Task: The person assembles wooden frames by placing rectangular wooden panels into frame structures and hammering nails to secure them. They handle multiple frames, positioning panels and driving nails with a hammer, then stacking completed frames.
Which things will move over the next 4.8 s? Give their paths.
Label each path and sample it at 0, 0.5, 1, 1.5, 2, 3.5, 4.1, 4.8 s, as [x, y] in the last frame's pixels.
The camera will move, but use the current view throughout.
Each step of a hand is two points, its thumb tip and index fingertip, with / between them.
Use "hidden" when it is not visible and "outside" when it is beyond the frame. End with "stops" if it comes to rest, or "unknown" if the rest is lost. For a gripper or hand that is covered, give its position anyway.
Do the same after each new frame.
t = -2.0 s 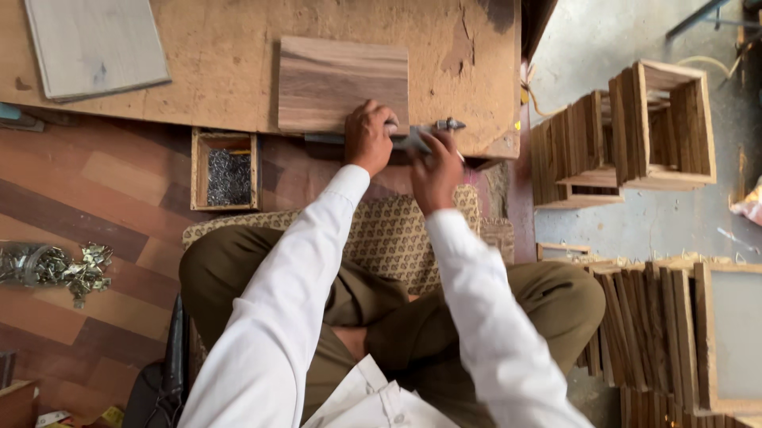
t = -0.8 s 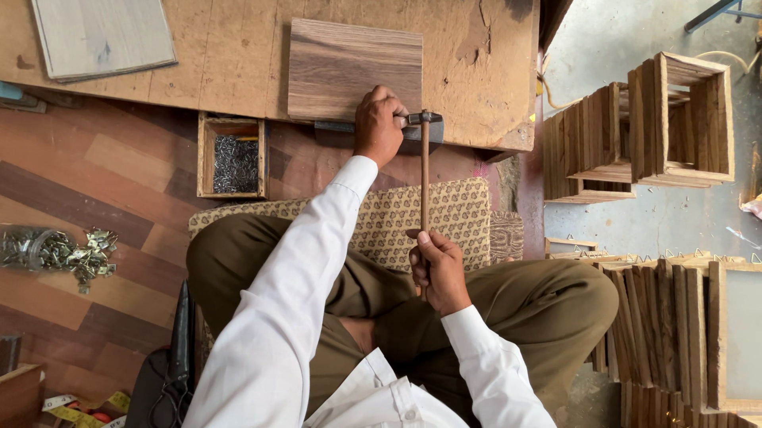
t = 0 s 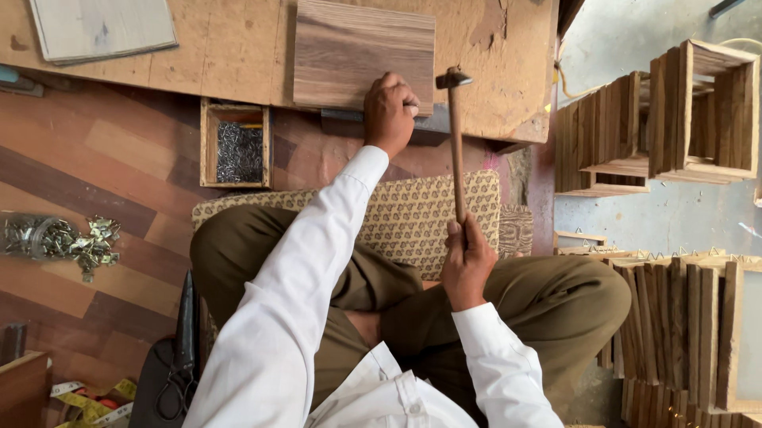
brown wood-grain panel: [364, 57] [362, 57] [360, 55] [359, 54] [397, 67] stops
wooden-handled hammer: [457, 160] [458, 157] [463, 148] [446, 171] [430, 169] [413, 162] stops
left hand: [412, 104]/[412, 108] [394, 99]/[395, 104] [395, 97]/[396, 101] [396, 100]/[396, 102] [309, 92]/[315, 92] [245, 158]/[256, 151] [245, 159]/[251, 146] [344, 94]/[350, 100]
right hand: [451, 221]/[456, 212] [458, 213]/[462, 201] [461, 217]/[466, 208] [451, 218]/[456, 220] [436, 215]/[442, 212] [426, 211]/[425, 205] stops

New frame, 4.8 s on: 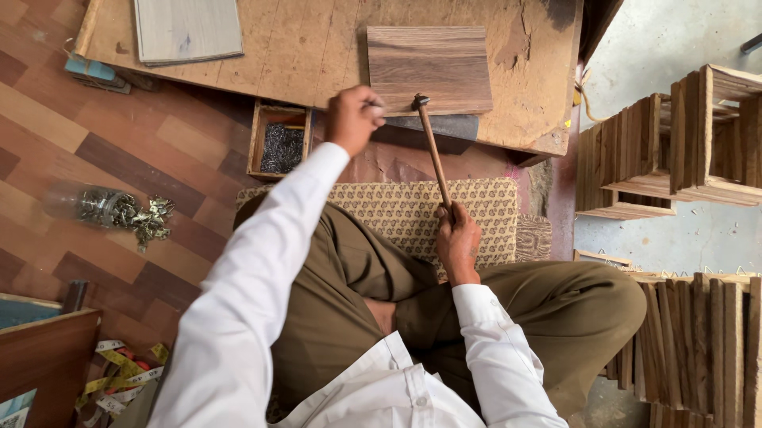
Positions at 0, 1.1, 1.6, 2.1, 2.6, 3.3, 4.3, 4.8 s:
brown wood-grain panel: [429, 70] [429, 70] [417, 64] [412, 60] [410, 58] [425, 67] [405, 93] [395, 88]
wooden-handled hammer: [438, 169] [434, 161] [439, 164] [455, 144] [435, 156] [505, 176] stops
left hand: [377, 101]/[381, 107] [394, 109]/[396, 107] [387, 107]/[392, 105] [378, 102]/[385, 92] [379, 104]/[385, 93] [382, 109]/[368, 87] [408, 155]/[410, 159] [337, 113]/[337, 106]
right hand: [444, 209]/[445, 205] [443, 209]/[450, 197] [448, 208]/[455, 198] [454, 204]/[459, 192] [450, 202]/[453, 195] [490, 204]/[500, 200] [486, 142]/[494, 126] [455, 146]/[457, 134]

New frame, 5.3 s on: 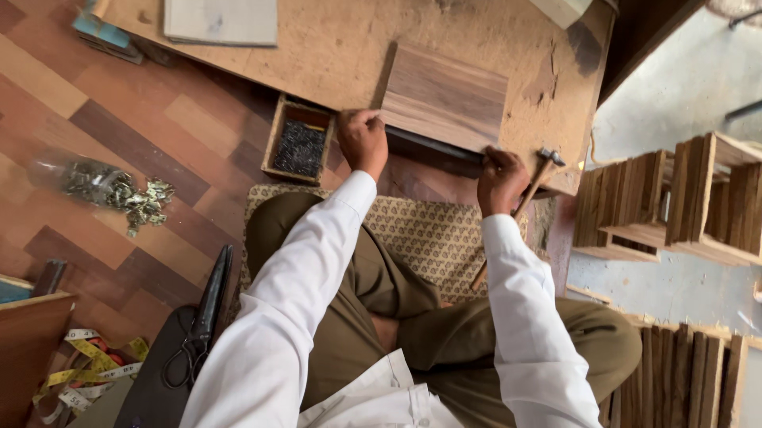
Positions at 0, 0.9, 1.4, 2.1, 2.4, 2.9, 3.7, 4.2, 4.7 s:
wooden-handled hammer: [522, 207] [522, 207] [522, 207] [522, 207] [521, 213] [509, 212] [515, 210] [535, 208] [502, 205]
left hand: [380, 118]/[377, 117] [303, 155]/[311, 153] [326, 126]/[327, 123] [474, 144]/[477, 143] [475, 144]/[474, 145] [473, 150]/[473, 149] [470, 145]/[472, 146] [460, 139]/[462, 140] [459, 140]/[462, 141]
right hand: [488, 156]/[491, 148] [476, 181]/[485, 148] [473, 178]/[486, 147] [478, 179]/[489, 150] [486, 243]/[514, 227] [489, 258]/[488, 252] [497, 264]/[508, 250] [512, 261]/[523, 249] [493, 259]/[496, 251]

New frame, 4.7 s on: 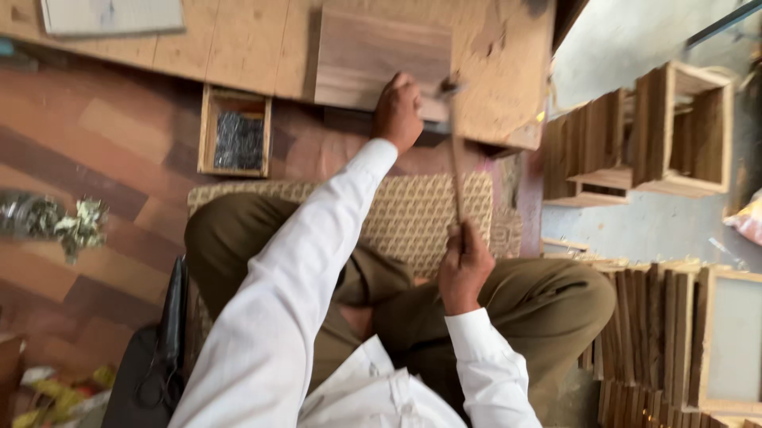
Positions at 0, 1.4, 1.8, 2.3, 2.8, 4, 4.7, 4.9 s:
brown wood-grain panel: [383, 64] [411, 66] stops
wooden-handled hammer: [457, 170] [410, 168] [412, 170] [415, 168] [414, 166] [424, 150] [435, 153] [408, 165]
left hand: [407, 106]/[410, 106] [246, 146]/[252, 141] [246, 138]/[255, 136] [320, 95]/[321, 93] [361, 95]/[364, 95] [353, 99]/[362, 91] [352, 96]/[362, 77] [352, 95]/[360, 74]
right hand: [456, 226]/[458, 218] [415, 211]/[419, 200] [415, 210]/[421, 200] [418, 209]/[423, 201] [417, 211]/[421, 205] [425, 212]/[431, 197] [433, 213]/[442, 199] [423, 209]/[428, 201]

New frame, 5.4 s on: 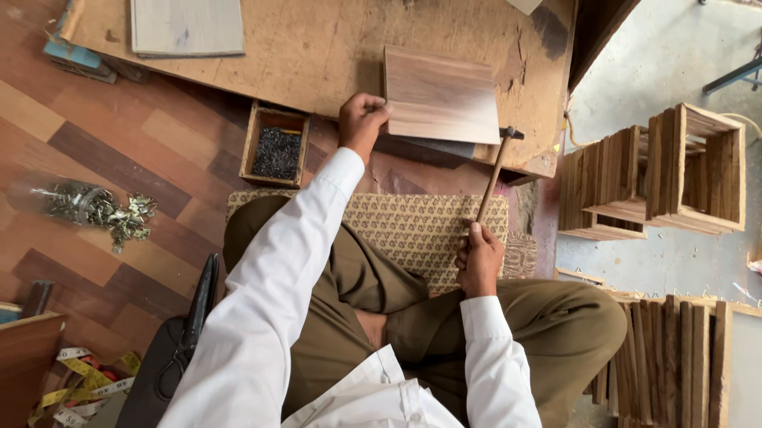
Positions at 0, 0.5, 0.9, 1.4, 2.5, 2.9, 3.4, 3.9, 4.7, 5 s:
brown wood-grain panel: [441, 95] [389, 77] [391, 83] [391, 83] [391, 83] [391, 83] [391, 83] [391, 83] [400, 94] [400, 96]
small metal hanger clip: hidden hidden hidden hidden [147, 215] [152, 223] [355, 181] [421, 202] [409, 154] [405, 157]
left hand: [391, 104]/[385, 99] [405, 116]/[403, 110] [387, 149]/[386, 140] [139, 235]/[127, 219] [148, 211]/[144, 208] [155, 222]/[148, 214] [341, 187]/[343, 177] [392, 167]/[392, 160] [399, 153]/[399, 149] [400, 158]/[402, 156]
right hand: [476, 224]/[463, 221] [470, 220]/[455, 221] [482, 218]/[499, 214] [465, 218]/[467, 213] [457, 220]/[459, 215] [456, 222]/[459, 216] [380, 212]/[385, 192] [424, 192]/[422, 191] [418, 156]/[413, 158] [418, 156]/[412, 157]

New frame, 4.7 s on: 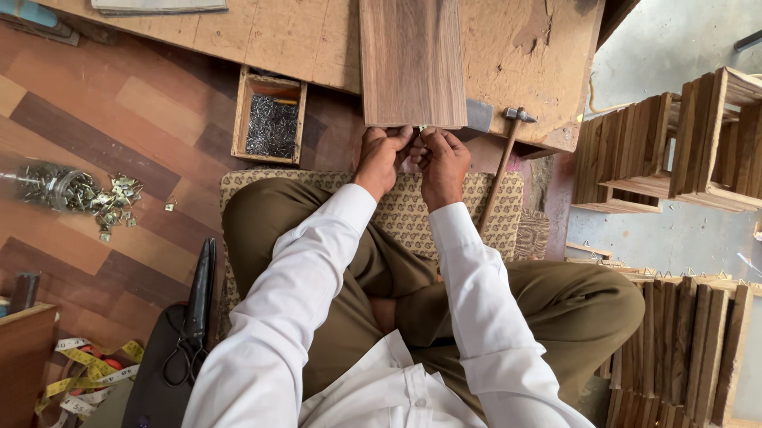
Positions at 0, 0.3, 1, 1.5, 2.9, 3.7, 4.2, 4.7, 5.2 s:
brown wood-grain panel: [412, 59] [412, 62] [413, 63] [416, 64] [422, 38] [422, 38] [422, 38] [421, 44] [420, 45]
wooden-handled hammer: [499, 176] [499, 176] [499, 176] [499, 176] [486, 178] [487, 177] [487, 179] [489, 179] [458, 163]
small metal hanger clip: [420, 128] [416, 132] [417, 132] [417, 132] [424, 108] [424, 108] [424, 108] [424, 108] hidden
left hand: [409, 127]/[409, 122] [410, 132]/[412, 130] [412, 131]/[414, 131] [410, 132]/[413, 131] [272, 138]/[284, 135] [308, 91]/[314, 88] [417, 88]/[421, 91] [416, 92]/[419, 94] [419, 95]/[421, 95]
right hand: [430, 131]/[425, 134] [430, 131]/[424, 132] [426, 131]/[418, 134] [426, 131]/[420, 131] [471, 212]/[479, 203] [470, 211]/[478, 202] [471, 212]/[479, 204] [480, 207]/[468, 207] [463, 208]/[470, 195]

